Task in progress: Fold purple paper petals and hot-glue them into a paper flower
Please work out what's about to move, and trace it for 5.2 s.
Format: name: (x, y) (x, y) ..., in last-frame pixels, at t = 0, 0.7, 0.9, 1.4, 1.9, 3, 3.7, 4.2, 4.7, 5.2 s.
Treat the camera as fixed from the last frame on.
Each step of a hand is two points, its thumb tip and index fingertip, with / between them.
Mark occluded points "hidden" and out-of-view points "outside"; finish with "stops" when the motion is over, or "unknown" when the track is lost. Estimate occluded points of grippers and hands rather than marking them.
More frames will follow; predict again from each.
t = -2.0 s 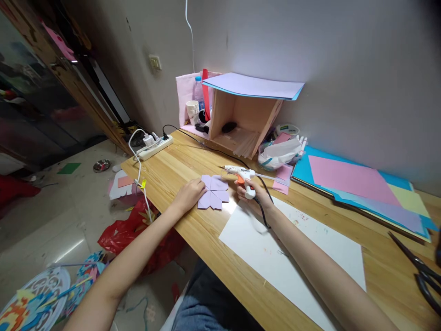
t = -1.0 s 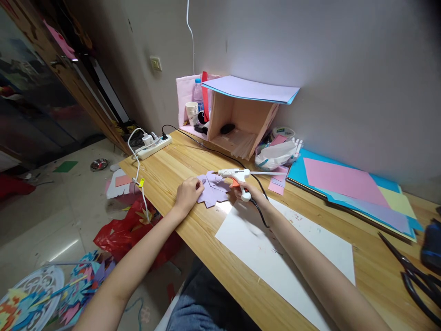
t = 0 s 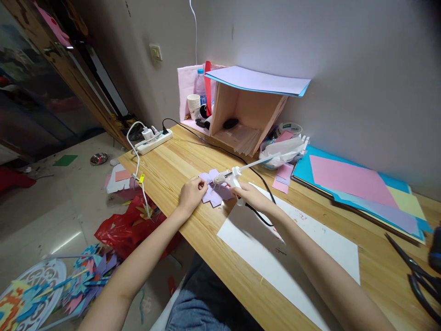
white hot glue gun: (232, 177) (236, 178) (236, 177) (239, 176) (253, 167) (252, 171) (236, 179) (238, 179) (240, 179) (245, 177)
left hand: (205, 184)/(206, 188) (211, 185)/(208, 187) (211, 184)/(207, 186) (212, 185)/(206, 187) (205, 179)/(203, 176) (213, 186)/(210, 189) (211, 183)/(211, 186) (212, 184)/(210, 187) (215, 184)/(210, 186) (216, 186)/(210, 188)
right hand: (231, 188)/(236, 196) (234, 188)/(235, 196) (234, 188)/(234, 196) (237, 187)/(235, 194) (251, 176)/(249, 184) (249, 183)/(248, 189) (235, 189)/(239, 197) (236, 188)/(243, 198) (238, 189)/(239, 199) (244, 186)/(242, 195)

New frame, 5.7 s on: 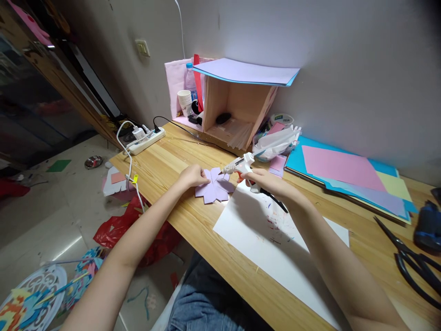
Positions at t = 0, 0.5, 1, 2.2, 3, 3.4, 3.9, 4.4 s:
purple paper flower: (214, 185) (215, 187) (208, 180) (191, 164) (193, 166) stops
white hot glue gun: (243, 165) (250, 157) (255, 149) (225, 169) (225, 168) (229, 166) (223, 170) (229, 166)
left hand: (210, 181)/(204, 181) (205, 183)/(200, 176) (203, 169)/(199, 170) (183, 166)/(185, 165) stops
right hand: (241, 175)/(241, 184) (247, 167)/(244, 175) (251, 158)/(246, 167) (224, 178)/(224, 189) (225, 176)/(218, 179) (228, 173)/(221, 173) (223, 178)/(216, 181) (228, 173)/(223, 173)

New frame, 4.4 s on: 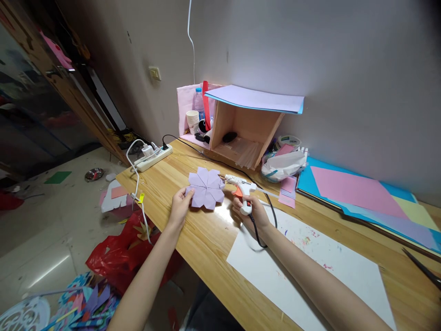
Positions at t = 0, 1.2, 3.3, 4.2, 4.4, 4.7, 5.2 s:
purple paper flower: (206, 188) (207, 191) (194, 208) (200, 193) (198, 191) (199, 190) (203, 191)
white hot glue gun: (243, 188) (239, 191) (244, 189) (244, 187) (235, 193) stops
right hand: (243, 196)/(238, 196) (239, 199)/(235, 204) (244, 196)/(244, 203) (243, 197)/(238, 202) (237, 203)/(230, 209) (233, 206)/(224, 208) (236, 202)/(229, 207)

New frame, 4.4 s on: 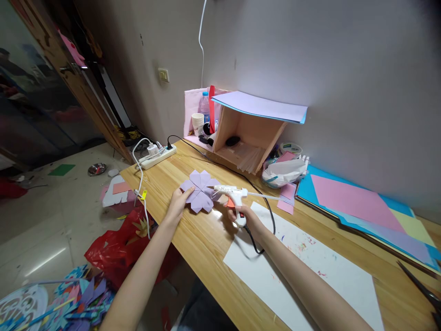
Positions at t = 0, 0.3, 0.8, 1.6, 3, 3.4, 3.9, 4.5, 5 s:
purple paper flower: (200, 191) (201, 191) (204, 192) (208, 202) (200, 182) (201, 183) (205, 186) stops
white hot glue gun: (236, 196) (233, 197) (235, 195) (247, 190) hidden (237, 195) (235, 196) stops
left hand: (196, 187)/(195, 183) (196, 187)/(195, 184) (198, 187)/(197, 183) (202, 199)/(194, 188) (196, 183)/(192, 176) (195, 183)/(193, 177) (200, 185)/(197, 180) stops
right hand: (236, 206)/(230, 211) (233, 208)/(224, 209) (235, 205)/(229, 209) (248, 198)/(242, 200) unknown

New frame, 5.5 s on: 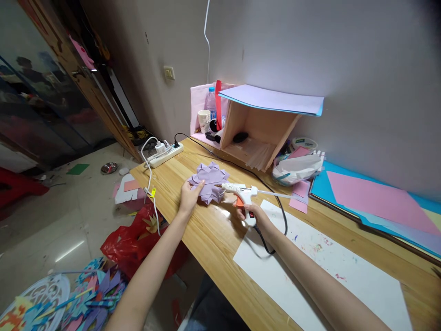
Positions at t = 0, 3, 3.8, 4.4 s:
white hot glue gun: (245, 194) (252, 190) (244, 194) (242, 196)
left hand: (204, 181)/(201, 177) (205, 181)/(203, 178) (195, 178)/(198, 176) (202, 180)/(201, 174)
right hand: (243, 204)/(234, 206) (250, 199)/(246, 212) (243, 204)/(234, 209) (239, 207)/(232, 211)

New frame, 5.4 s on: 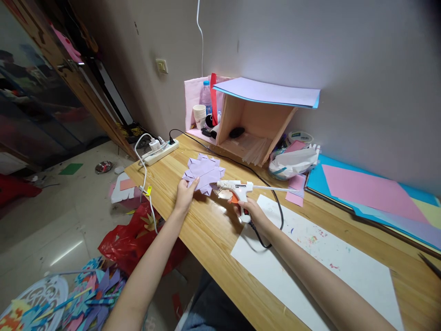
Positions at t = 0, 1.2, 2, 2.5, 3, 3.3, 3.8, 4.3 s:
purple paper flower: (204, 174) (200, 175) (188, 198) (293, 214) outside outside outside (429, 279)
white hot glue gun: (240, 190) (238, 194) (222, 161) stops
left hand: (200, 178)/(199, 174) (198, 178)/(195, 171) (182, 201)/(181, 195) (275, 218)/(286, 214) (385, 241)/(386, 224) outside/(436, 284) outside (434, 276)/(404, 269)
right hand: (238, 201)/(229, 204) (236, 205)/(229, 210) (219, 171)/(219, 166) (330, 199)/(309, 209) outside outside outside outside

